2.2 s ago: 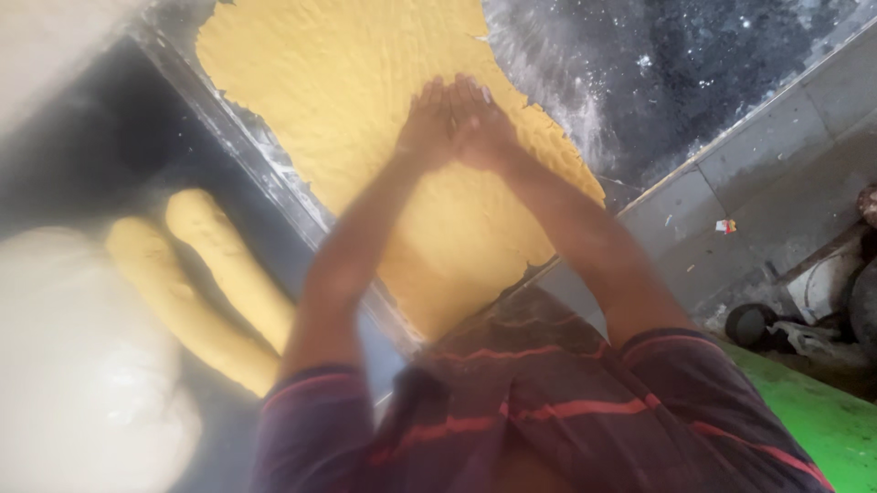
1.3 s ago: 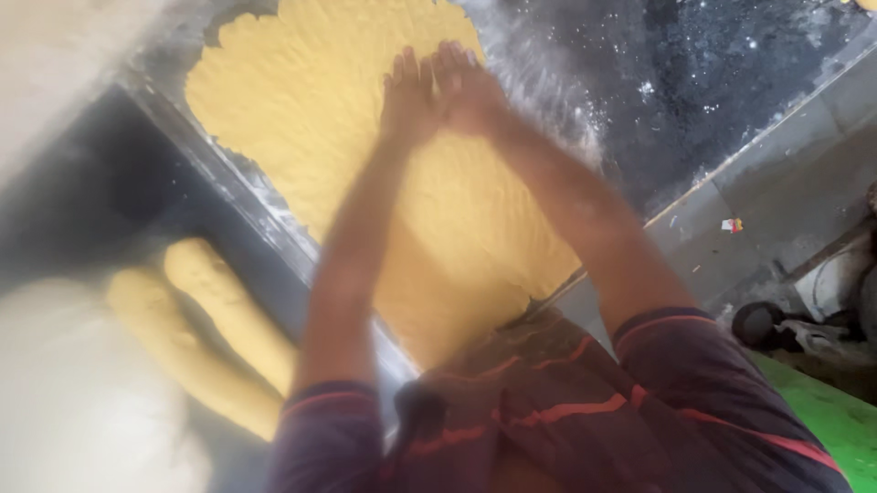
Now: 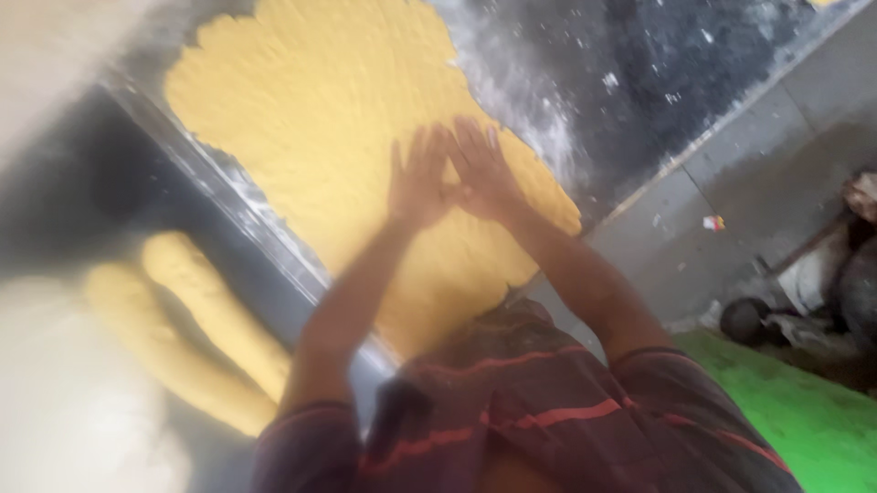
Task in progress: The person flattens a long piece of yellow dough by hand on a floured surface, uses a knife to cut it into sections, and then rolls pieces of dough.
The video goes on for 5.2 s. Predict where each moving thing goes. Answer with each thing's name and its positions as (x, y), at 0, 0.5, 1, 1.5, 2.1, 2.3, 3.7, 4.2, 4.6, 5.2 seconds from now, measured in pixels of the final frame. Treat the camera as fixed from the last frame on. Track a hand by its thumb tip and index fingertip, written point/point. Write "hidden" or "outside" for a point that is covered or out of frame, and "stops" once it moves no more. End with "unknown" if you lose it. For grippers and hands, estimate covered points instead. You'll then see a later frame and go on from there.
flattened yellow dough sheet: (367, 153) (373, 170) (371, 154) (364, 156) (370, 152) (367, 168) (383, 168) (380, 169) (420, 174) (462, 225)
left hand: (467, 183)/(439, 126) (478, 195)/(456, 156) (475, 138)/(455, 129) (470, 120)/(444, 92) (500, 191)/(475, 135) (509, 216)/(488, 159) (537, 210)/(530, 161) (549, 214)/(547, 173) (594, 250)/(584, 194) (607, 235)/(562, 203)
right hand: (447, 176)/(446, 125) (456, 203)/(455, 165) (455, 147)/(451, 129) (441, 121)/(442, 96) (477, 184)/(484, 138) (484, 206)/(492, 159) (521, 214)/(537, 172) (561, 225)/(569, 190) (666, 224)/(656, 202) (611, 199)/(588, 182)

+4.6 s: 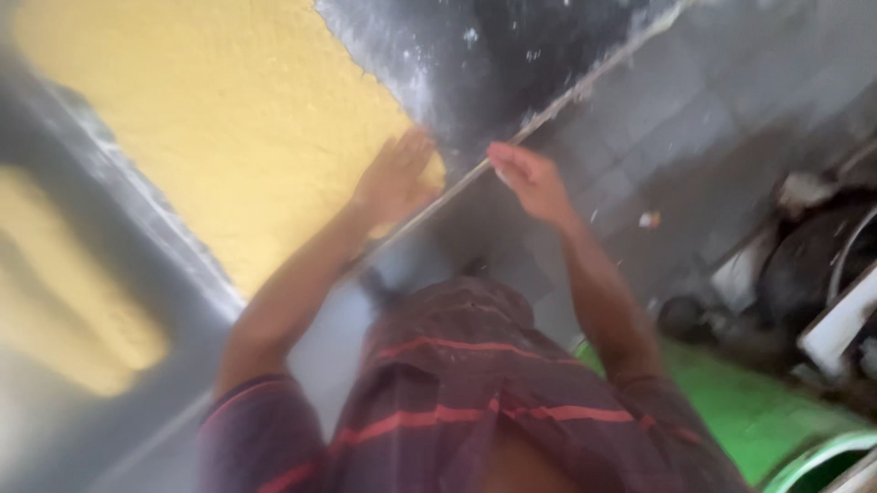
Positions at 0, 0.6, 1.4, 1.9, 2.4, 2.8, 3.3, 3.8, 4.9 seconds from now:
flattened yellow dough sheet: (233, 103) (278, 156) (309, 141) (299, 126) (300, 136) (301, 123) (313, 120) (310, 124) (280, 137)
left hand: (437, 195)/(426, 139) (449, 180)/(401, 146) (396, 241)/(354, 267) (380, 242)/(345, 267) (407, 214)/(375, 238) (443, 180)/(417, 196) (454, 189)/(440, 193) (450, 206)/(438, 198) (405, 238)/(368, 263)
right hand: (498, 166)/(493, 147) (428, 132)/(406, 115) (333, 219)/(289, 202) (331, 247)/(292, 241) unknown

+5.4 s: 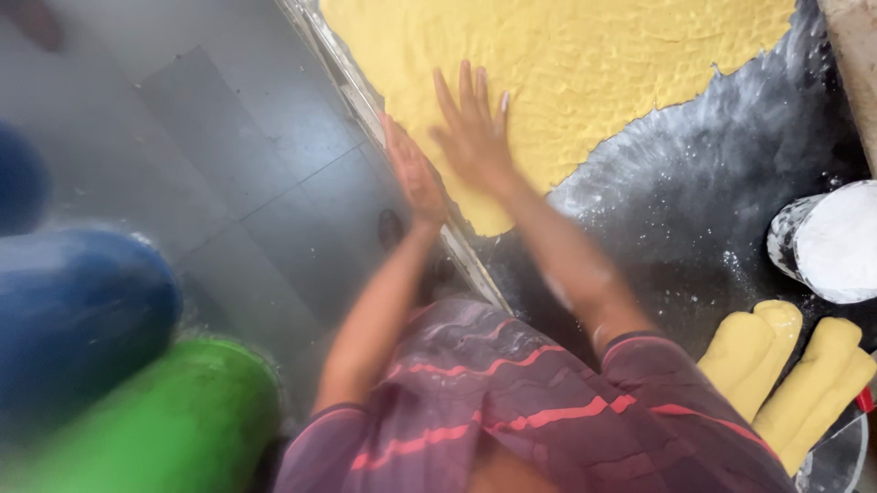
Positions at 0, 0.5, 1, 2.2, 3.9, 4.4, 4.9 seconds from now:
flattened yellow dough sheet: (548, 55) (554, 61) (551, 52) (553, 33) outside outside (567, 7)
left hand: (407, 165)/(381, 120) (433, 141)/(412, 99) (438, 94)/(429, 41) (551, 126)/(532, 51) (689, 29)/outside (680, 43)/outside (683, 44)/outside
right hand: (428, 133)/(438, 77) (477, 122)/(473, 88) (475, 82)/(511, 27) outside unknown

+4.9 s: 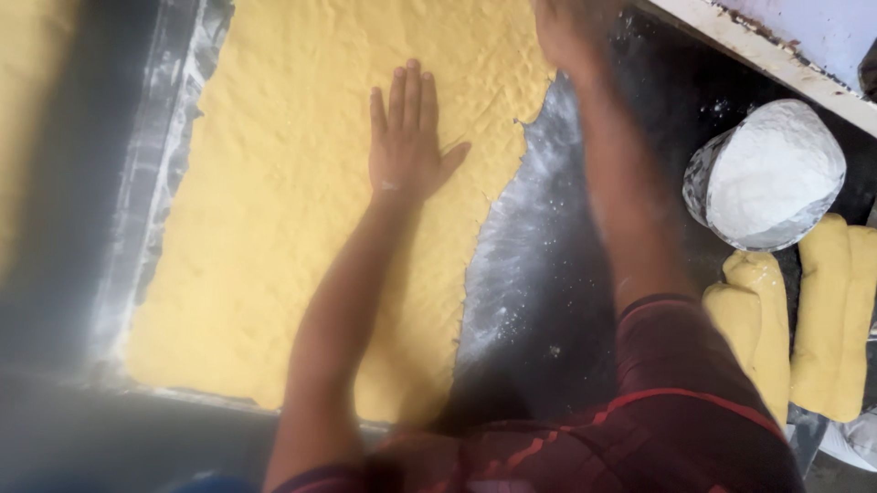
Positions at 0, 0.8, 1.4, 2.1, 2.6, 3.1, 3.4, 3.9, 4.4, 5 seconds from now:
flattened yellow dough sheet: (343, 171) (337, 183) (344, 187) (338, 208) (330, 218) (341, 210) (339, 221) (339, 230) (335, 200) (355, 214)
left hand: (466, 144)/(423, 73) (412, 126)/(387, 59) (477, 216)/(431, 155) (426, 225)/(364, 182) (428, 226)/(368, 183) (427, 227)/(368, 183) (430, 230)/(370, 189) (414, 286)/(371, 232) (367, 284)/(354, 229) (496, 275)/(483, 207)
right hand: (527, 2)/outside (466, 89)/(481, 38) (430, 58)/(452, 9) (423, 116)/(427, 89) unknown

